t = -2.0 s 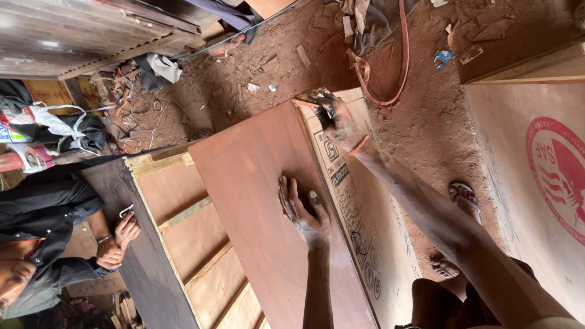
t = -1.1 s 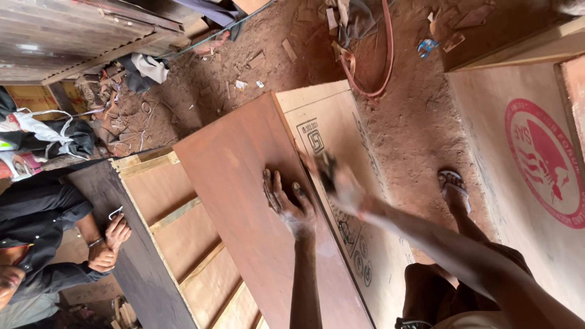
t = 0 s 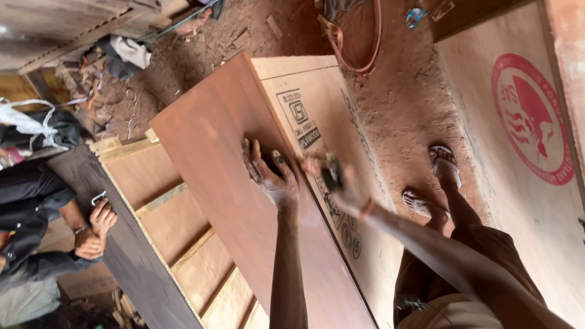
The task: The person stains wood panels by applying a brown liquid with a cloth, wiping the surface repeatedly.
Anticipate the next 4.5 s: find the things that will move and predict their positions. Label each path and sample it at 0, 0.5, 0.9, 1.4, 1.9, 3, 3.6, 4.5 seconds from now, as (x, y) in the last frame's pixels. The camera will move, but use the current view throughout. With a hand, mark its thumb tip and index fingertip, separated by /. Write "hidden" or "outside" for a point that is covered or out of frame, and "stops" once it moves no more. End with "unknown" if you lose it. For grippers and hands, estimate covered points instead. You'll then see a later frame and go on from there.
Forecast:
small brown-stained cloth pad: (315, 164) (301, 142) (343, 239) (358, 264) (302, 146) (371, 285) (373, 275) outside
left hand: (272, 152)/(256, 142) (271, 149)/(255, 139) (271, 150)/(255, 140) (271, 149)/(255, 139) (272, 150)/(256, 141) (323, 249)/(307, 232) outside/(328, 315) outside/(329, 315)
right hand: (327, 170)/(314, 162) (314, 151)/(296, 144) (353, 237)/(332, 232) (358, 248)/(340, 241) (319, 166)/(297, 144) (379, 294)/(369, 284) (381, 282)/(365, 274) outside

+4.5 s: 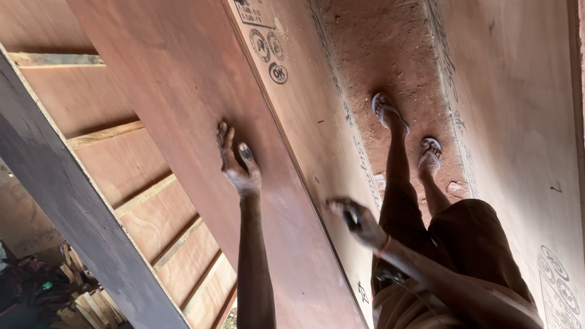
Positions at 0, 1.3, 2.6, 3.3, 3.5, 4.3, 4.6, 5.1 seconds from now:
small brown-stained cloth pad: (336, 206) (336, 228) (341, 238) (377, 311) outside (373, 315) outside (361, 286)
left hand: (242, 143)/(230, 128) (240, 149)/(233, 133) outside/(339, 315) outside/(339, 324) outside/(340, 324) outside/(341, 327) stops
right hand: (339, 210)/(328, 201) (344, 235)/(328, 232) (341, 242)/(330, 238) (384, 317)/(372, 305) outside (380, 319)/(375, 314) outside/(371, 327) (370, 300)/(357, 285)

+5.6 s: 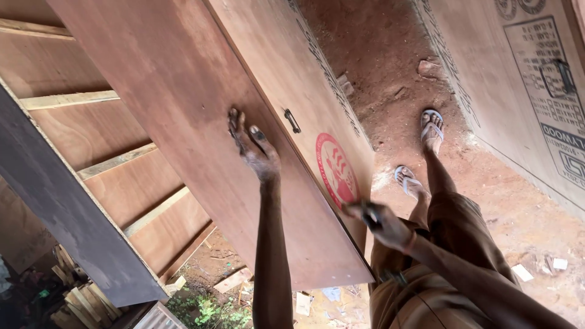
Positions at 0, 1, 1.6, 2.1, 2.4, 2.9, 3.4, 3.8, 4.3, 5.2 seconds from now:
small brown-stained cloth pad: (356, 209) (360, 231) (388, 278) (378, 262) (407, 258) (341, 197) (365, 203) (344, 214) (381, 309) (342, 292)
left hand: (252, 127)/(240, 113) (253, 130)/(243, 117) (252, 129)/(241, 115) (315, 210)/(301, 196) (315, 211)/(302, 196) (304, 215)/(295, 202) (295, 217)/(282, 205) (292, 216)/(278, 205) (306, 215)/(291, 201) (315, 272)/(309, 256)
right hand: (356, 212)/(342, 204) (368, 240)/(350, 235) (395, 287)/(377, 276) (381, 265)/(367, 260) (402, 272)/(393, 269) (346, 199)/(333, 197) (380, 209)/(359, 205) (363, 224)/(337, 221) (387, 319)/(380, 309) (348, 296)/(343, 290)

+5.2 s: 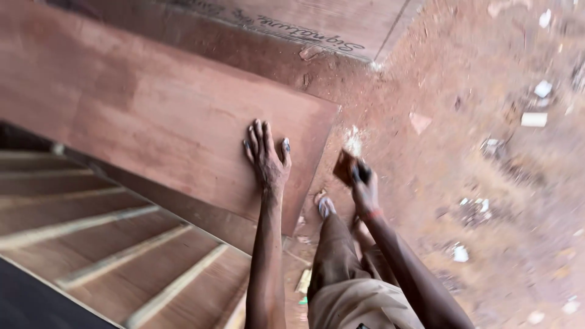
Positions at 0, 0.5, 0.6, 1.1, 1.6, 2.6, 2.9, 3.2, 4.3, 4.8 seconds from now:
small brown-stained cloth pad: (345, 167) (306, 206) (328, 195) (316, 202) (348, 126) (341, 118) (323, 171) (343, 112) (324, 191) (321, 237)
left hand: (286, 139)/(265, 121) (275, 145)/(268, 128) (277, 143)/(268, 126) (284, 142)/(268, 126) stops
right hand: (350, 162)/(345, 167) (308, 214)/(307, 201) (325, 201)/(323, 189) (314, 210)/(308, 198) (348, 131)/(346, 118) (343, 122)/(345, 113) (329, 174)/(327, 163) (343, 122)/(340, 109) (323, 203)/(324, 188) (319, 247)/(318, 231)

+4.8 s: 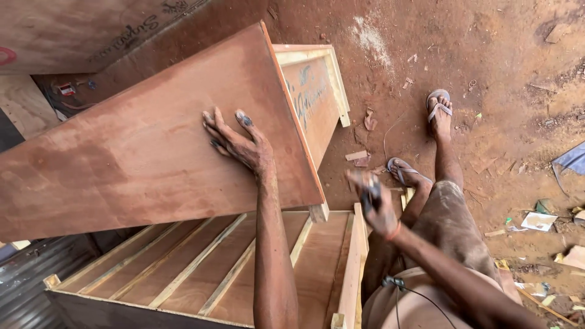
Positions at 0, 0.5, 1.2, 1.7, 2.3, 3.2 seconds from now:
small brown-stained cloth pad: (356, 179) (341, 211) (314, 113) (356, 196) (504, 74) (352, 207)
right hand: (361, 190)/(347, 176) (346, 214)/(333, 205) (323, 125)/(309, 113) (363, 207)/(360, 203) (514, 80)/(504, 65) (359, 214)/(353, 201)

